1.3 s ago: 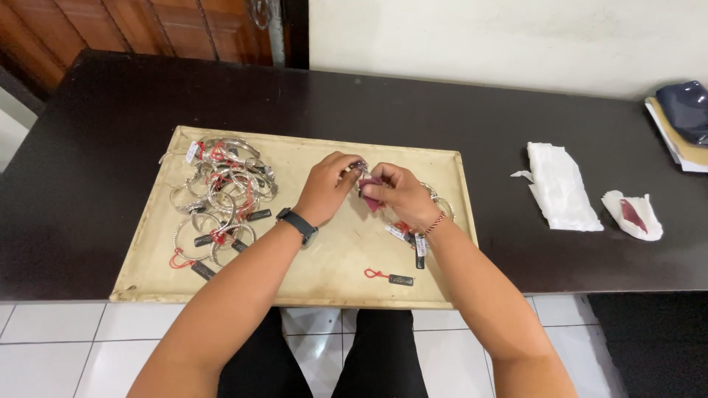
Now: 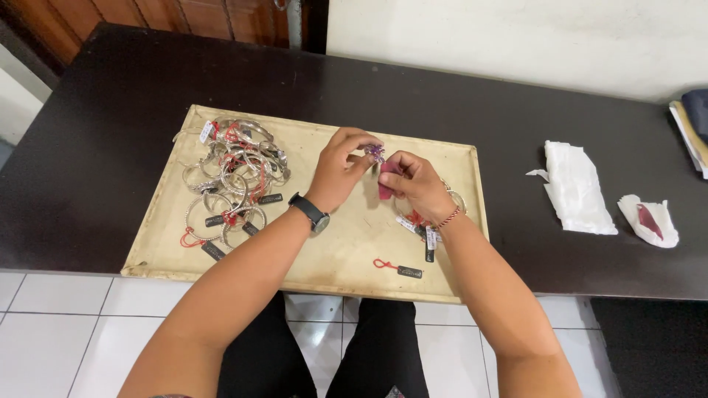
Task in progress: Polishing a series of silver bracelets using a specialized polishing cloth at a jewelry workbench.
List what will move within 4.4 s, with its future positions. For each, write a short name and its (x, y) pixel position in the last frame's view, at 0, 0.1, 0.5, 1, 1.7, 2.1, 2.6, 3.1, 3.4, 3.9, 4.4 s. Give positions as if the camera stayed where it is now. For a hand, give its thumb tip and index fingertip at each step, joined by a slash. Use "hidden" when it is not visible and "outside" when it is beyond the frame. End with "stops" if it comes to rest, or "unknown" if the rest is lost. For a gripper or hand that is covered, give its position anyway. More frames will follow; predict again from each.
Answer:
silver bracelet with purple stones: (374, 157) (376, 157) (377, 158) (382, 166) (384, 167) (384, 169) (375, 163) (372, 172) (368, 163) (372, 162) (373, 166)
maroon polishing cloth: (386, 180) (390, 176) (394, 178) (400, 170) (402, 162) (391, 156) (385, 159) (379, 176) stops
left hand: (374, 155)/(381, 141) (377, 160)/(382, 146) (365, 142)/(373, 158) (373, 155)/(372, 172) (375, 152)/(373, 171) (376, 155)/(375, 171) (369, 148)/(366, 164) (370, 159)/(367, 178) (365, 147)/(375, 153) (369, 151)/(368, 168) (371, 156)/(372, 174)
right hand: (377, 177)/(385, 175) (382, 167)/(388, 174) (384, 175)/(391, 174) (389, 170)/(398, 173) (398, 152)/(400, 155) (393, 159)/(395, 155) (392, 166)/(388, 154) (379, 170)/(381, 185) stops

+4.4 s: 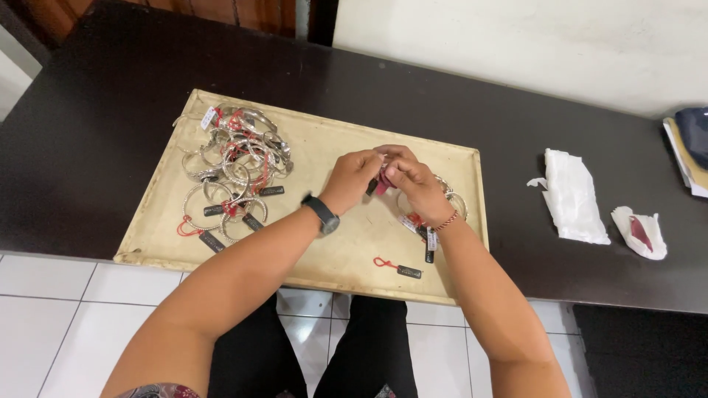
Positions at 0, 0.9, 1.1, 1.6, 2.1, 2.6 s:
left hand: (378, 155)/(378, 173) (379, 154)/(381, 170) (376, 150)/(376, 165) (372, 146)/(375, 158) (373, 146)/(376, 158) (380, 157)/(382, 171)

